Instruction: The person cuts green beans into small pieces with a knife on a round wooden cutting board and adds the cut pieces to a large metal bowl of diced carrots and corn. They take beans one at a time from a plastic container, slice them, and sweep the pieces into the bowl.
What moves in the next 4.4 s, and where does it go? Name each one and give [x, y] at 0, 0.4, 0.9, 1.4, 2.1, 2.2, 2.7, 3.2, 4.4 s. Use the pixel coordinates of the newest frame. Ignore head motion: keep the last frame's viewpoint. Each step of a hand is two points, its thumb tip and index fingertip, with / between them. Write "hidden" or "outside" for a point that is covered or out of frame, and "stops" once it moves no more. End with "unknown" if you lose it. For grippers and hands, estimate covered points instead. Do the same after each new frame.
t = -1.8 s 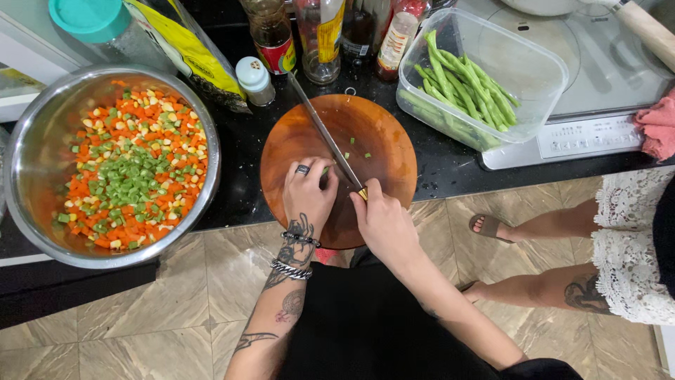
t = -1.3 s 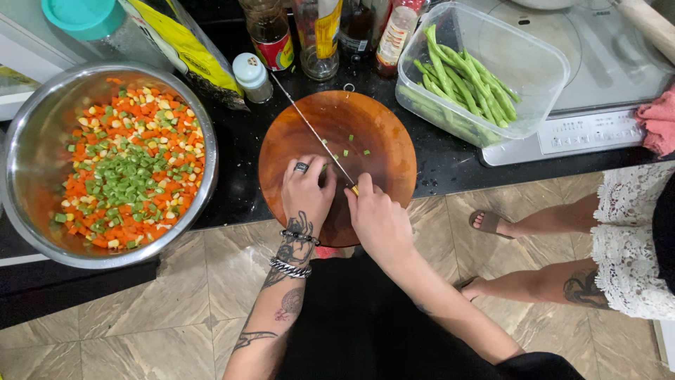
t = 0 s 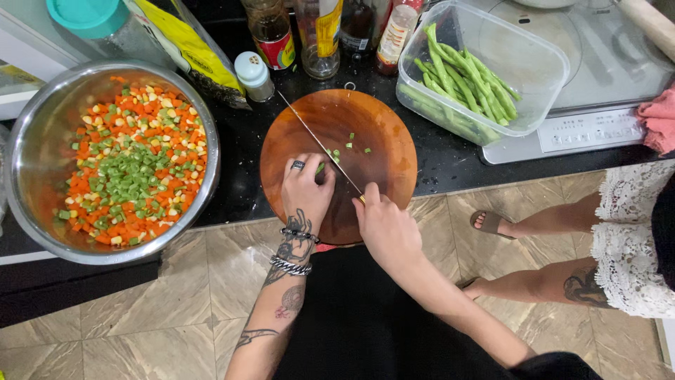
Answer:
kitchen knife with wooden handle: [331, 158] [330, 147] [321, 154] [347, 155] [324, 151] [331, 160] [330, 146] [328, 160] [326, 159]
right hand: [355, 199]/[375, 200] [350, 193]/[365, 191] [347, 198]/[365, 199] [363, 196]/[378, 194] [348, 197]/[365, 197] [353, 201]/[371, 201] [350, 189]/[365, 190] [350, 200]/[368, 201] [351, 200]/[368, 199]

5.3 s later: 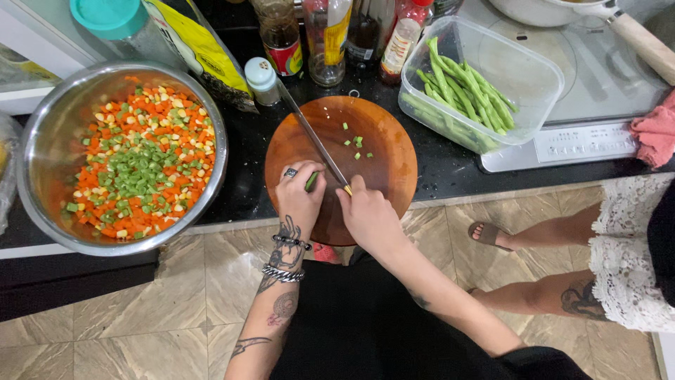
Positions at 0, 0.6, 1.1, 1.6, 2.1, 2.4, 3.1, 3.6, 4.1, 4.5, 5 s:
kitchen knife with wooden handle: [323, 152] [346, 151] [321, 157] [341, 158] [324, 151] [335, 164] [324, 156] [342, 157] [324, 151] [330, 162] [325, 148]
right hand: [340, 191]/[357, 193] [357, 190]/[371, 191] [340, 200]/[358, 198] [355, 199]/[372, 201] [342, 196]/[358, 197] [354, 205]/[372, 205] [341, 198]/[359, 198] [355, 199]/[373, 201] [338, 191]/[356, 192] [350, 203]/[368, 203] [340, 190]/[356, 191]

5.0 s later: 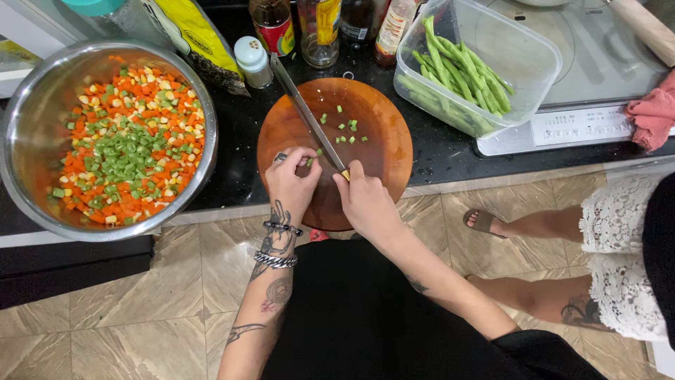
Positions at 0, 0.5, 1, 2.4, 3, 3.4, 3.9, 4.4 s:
kitchen knife with wooden handle: [320, 134] [320, 145] [325, 133] [320, 138] [326, 153] [338, 140] [320, 139] [339, 146]
right hand: [335, 177]/[352, 177] [338, 188]/[355, 186] [343, 178]/[359, 179] [337, 186]/[355, 186] [345, 195]/[363, 198] [351, 184]/[369, 187] [340, 183]/[357, 183] [355, 190]/[373, 192]

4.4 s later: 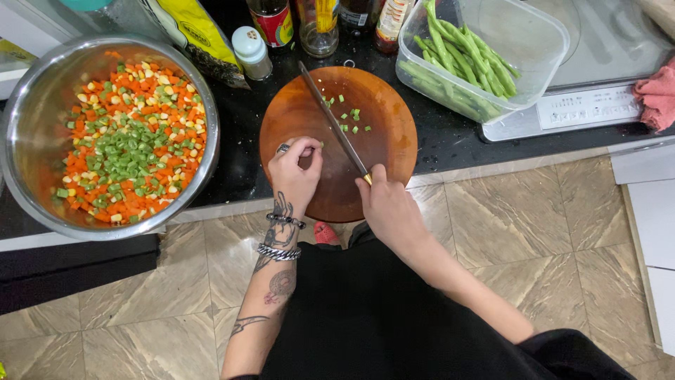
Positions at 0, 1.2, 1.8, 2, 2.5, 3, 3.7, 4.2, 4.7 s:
kitchen knife with wooden handle: [342, 137] [320, 134] [346, 159] [347, 154] [351, 146] [245, 123] [218, 149] [233, 141] [348, 98]
chopped green bean pieces: hidden hidden [337, 146] [343, 138] [344, 125] [224, 108] hidden hidden hidden
left hand: [318, 151]/[316, 145] [316, 150]/[316, 146] [316, 150]/[313, 147] [314, 150]/[310, 147] [318, 157]/[316, 144] [129, 155]/[114, 149] [141, 141]/[98, 129] [148, 139]/[98, 125] [139, 156]/[127, 143]
right hand: [359, 181]/[377, 183] [341, 178]/[358, 179] [371, 201]/[389, 198] [378, 197]/[396, 190] [391, 185]/[405, 171] [315, 142]/[313, 116] [273, 156]/[268, 134] [288, 152]/[286, 128] [384, 124]/[388, 108]

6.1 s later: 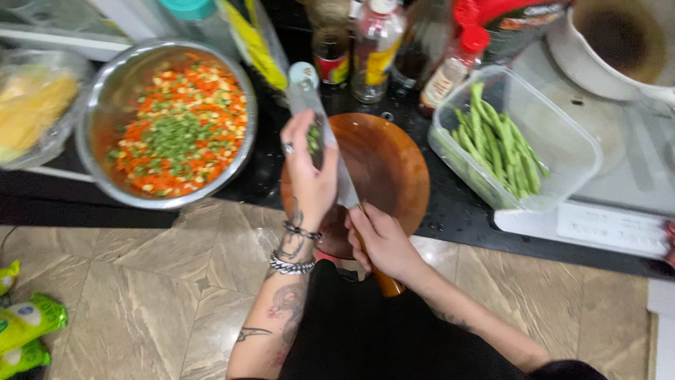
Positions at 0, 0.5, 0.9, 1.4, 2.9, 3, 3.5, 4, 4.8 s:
kitchen knife with wooden handle: [337, 174] [238, 133] [258, 140] [337, 170] [379, 175] [377, 170] [358, 168] [358, 167] [385, 184]
left hand: [330, 144]/[311, 113] [170, 123]/[165, 115] [189, 119]/[177, 114] [449, 147]/[465, 146] [337, 170]/[336, 162] [341, 175]/[341, 166] [343, 179]/[343, 172] [347, 176]/[343, 170] [350, 174]/[350, 166]
right hand: [353, 211]/[349, 228] [270, 170]/[279, 185] [299, 183]/[308, 191] [396, 226]/[405, 202] [400, 215]/[410, 211] [397, 212]/[406, 206] [378, 208]/[391, 203] [373, 204]/[388, 200] [402, 227]/[415, 226]

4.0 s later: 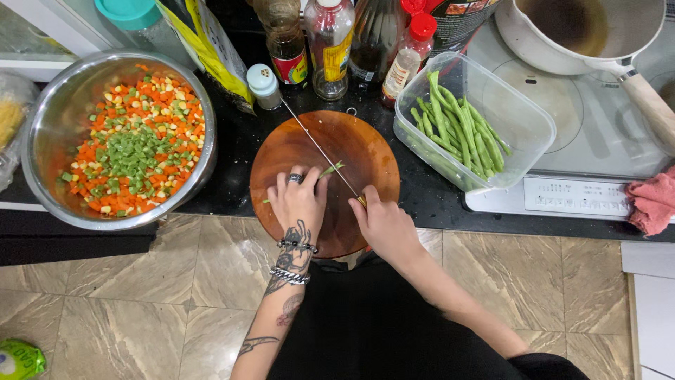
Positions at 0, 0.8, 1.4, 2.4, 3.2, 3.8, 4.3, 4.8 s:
kitchen knife with wooden handle: [333, 166] [361, 180] [330, 164] [328, 165] [351, 192] [325, 167] [320, 174] [330, 168]
right hand: [352, 202]/[367, 196] [383, 220]/[395, 218] [351, 202]/[364, 198] [348, 201]/[360, 198] [386, 227]/[398, 220] [354, 204]/[363, 198] [348, 208]/[363, 201] [355, 205]/[364, 200]

